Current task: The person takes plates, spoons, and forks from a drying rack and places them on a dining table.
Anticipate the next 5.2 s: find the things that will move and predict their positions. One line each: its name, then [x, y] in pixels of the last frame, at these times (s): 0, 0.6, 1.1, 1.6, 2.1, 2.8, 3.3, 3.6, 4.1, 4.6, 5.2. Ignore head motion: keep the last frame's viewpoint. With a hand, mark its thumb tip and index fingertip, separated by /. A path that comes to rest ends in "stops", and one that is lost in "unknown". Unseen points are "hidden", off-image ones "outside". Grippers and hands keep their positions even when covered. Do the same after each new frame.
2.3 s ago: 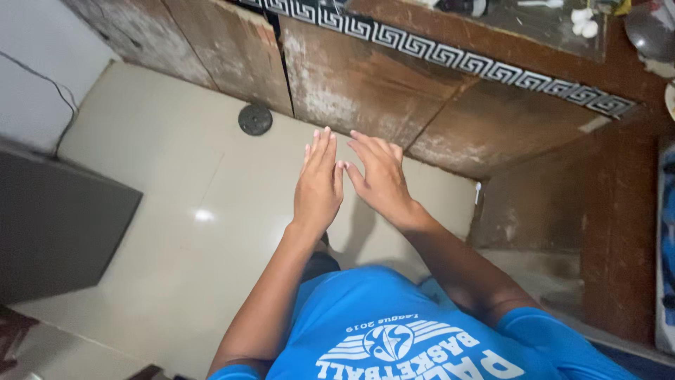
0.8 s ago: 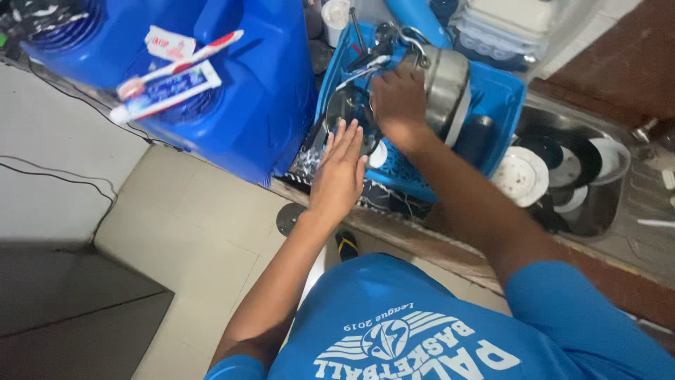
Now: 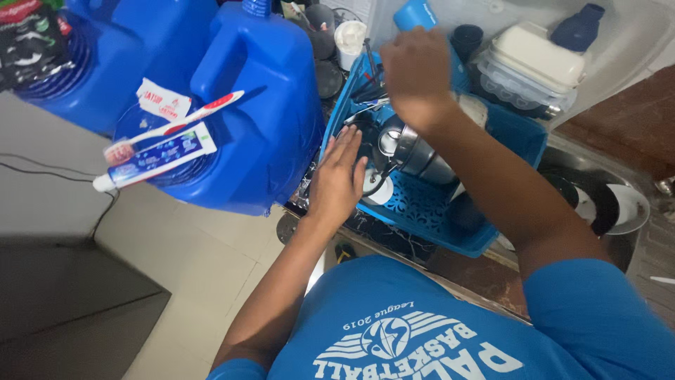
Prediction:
large metal spoon: hidden [305, 228] outside outside outside outside outside outside outside outside outside
left hand: [364, 159]/[358, 131] [304, 245]/[307, 242] outside outside outside outside outside outside outside outside outside
right hand: [387, 64]/[391, 62] [320, 230]/[317, 196] outside outside outside outside outside outside outside outside outside

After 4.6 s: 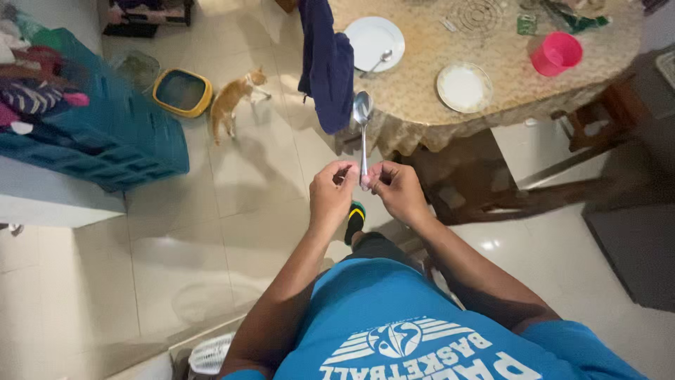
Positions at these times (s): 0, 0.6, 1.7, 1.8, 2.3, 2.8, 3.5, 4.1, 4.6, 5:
large metal spoon: [364, 136] [374, 70] [384, 38] [389, 38] [420, 48] [412, 50] [378, 72] [383, 55] stops
metal spoon: [378, 63] [378, 63] [388, 67] [389, 68] [461, 111] [468, 97] stops
left hand: [354, 167]/[353, 165] [370, 94]/[372, 94] [375, 55]/[377, 58] [379, 56]/[381, 58] [407, 63]/[407, 66] [401, 64]/[401, 68] [370, 82]/[369, 92] [405, 66]/[409, 58] [450, 120]/[471, 111] [433, 215]/[458, 217]
right hand: [364, 175]/[367, 179] [372, 101]/[374, 105] [367, 82]/[365, 81] [375, 84]/[375, 84] [454, 120]/[458, 118] [443, 105]/[456, 101] [382, 79]/[386, 73] [403, 72]/[415, 63] [440, 129]/[462, 129] [420, 219]/[438, 227]

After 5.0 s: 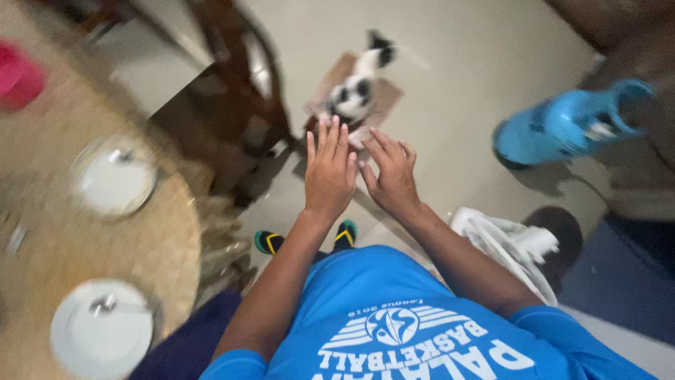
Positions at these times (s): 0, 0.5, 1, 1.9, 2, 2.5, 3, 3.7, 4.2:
left hand: [352, 156]/[343, 126] [477, 139]/[494, 106] [606, 26]/outside outside outside outside outside outside outside
right hand: [362, 169]/[364, 144] [491, 150]/[505, 132] [612, 34]/[634, 15] outside outside outside outside outside outside

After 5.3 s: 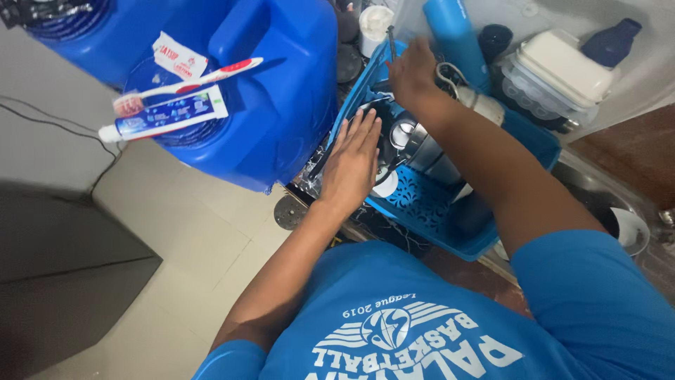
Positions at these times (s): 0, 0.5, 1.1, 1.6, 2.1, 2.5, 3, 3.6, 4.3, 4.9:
metal fork: hidden hidden hidden hidden hidden hidden hidden hidden [502, 192] outside
left hand: [374, 151]/[376, 119] [368, 159]/[369, 128] [371, 160]/[373, 130] [374, 155]/[377, 127] [389, 100]/[392, 78] [397, 75]/[397, 72] [392, 68]/[394, 68] [399, 65]/[397, 64] [497, 200]/[494, 198] outside
right hand: [399, 76]/[408, 71] [398, 81]/[402, 79] [396, 77]/[402, 82] [405, 52]/[409, 50] [414, 49]/[416, 44] [420, 62]/[416, 47] [419, 64]/[427, 20] [431, 70]/[443, 42] [472, 215]/[470, 208] outside

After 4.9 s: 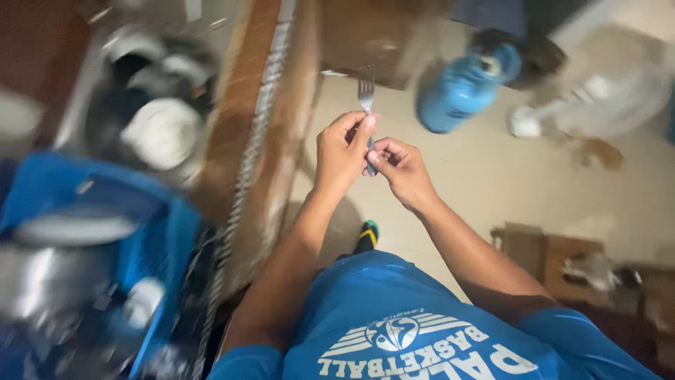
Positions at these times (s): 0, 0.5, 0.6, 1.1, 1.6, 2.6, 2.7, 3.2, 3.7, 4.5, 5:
metal fork: [367, 114] [604, 118] [634, 127] outside outside outside outside outside outside outside outside
left hand: [372, 116]/[375, 115] [577, 137]/[569, 139] [606, 144]/[598, 146] outside outside outside outside outside outside outside outside
right hand: [371, 154]/[366, 157] [553, 158]/[543, 157] [579, 164]/[568, 162] [654, 186]/[644, 185] outside outside outside outside outside outside outside

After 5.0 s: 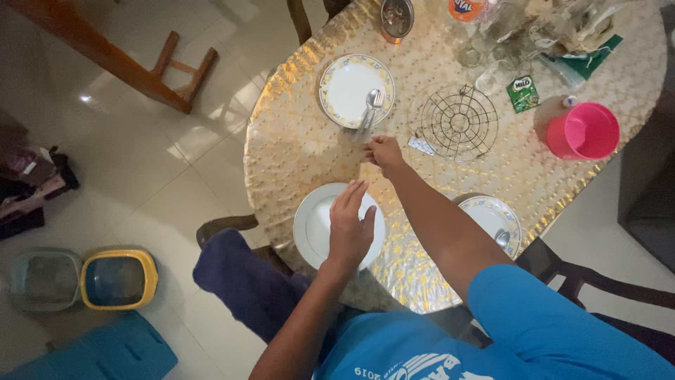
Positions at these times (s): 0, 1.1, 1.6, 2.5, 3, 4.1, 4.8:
left hand: [373, 210]/[366, 184] outside outside outside outside outside outside
right hand: [366, 139]/[365, 140] outside outside outside outside outside outside

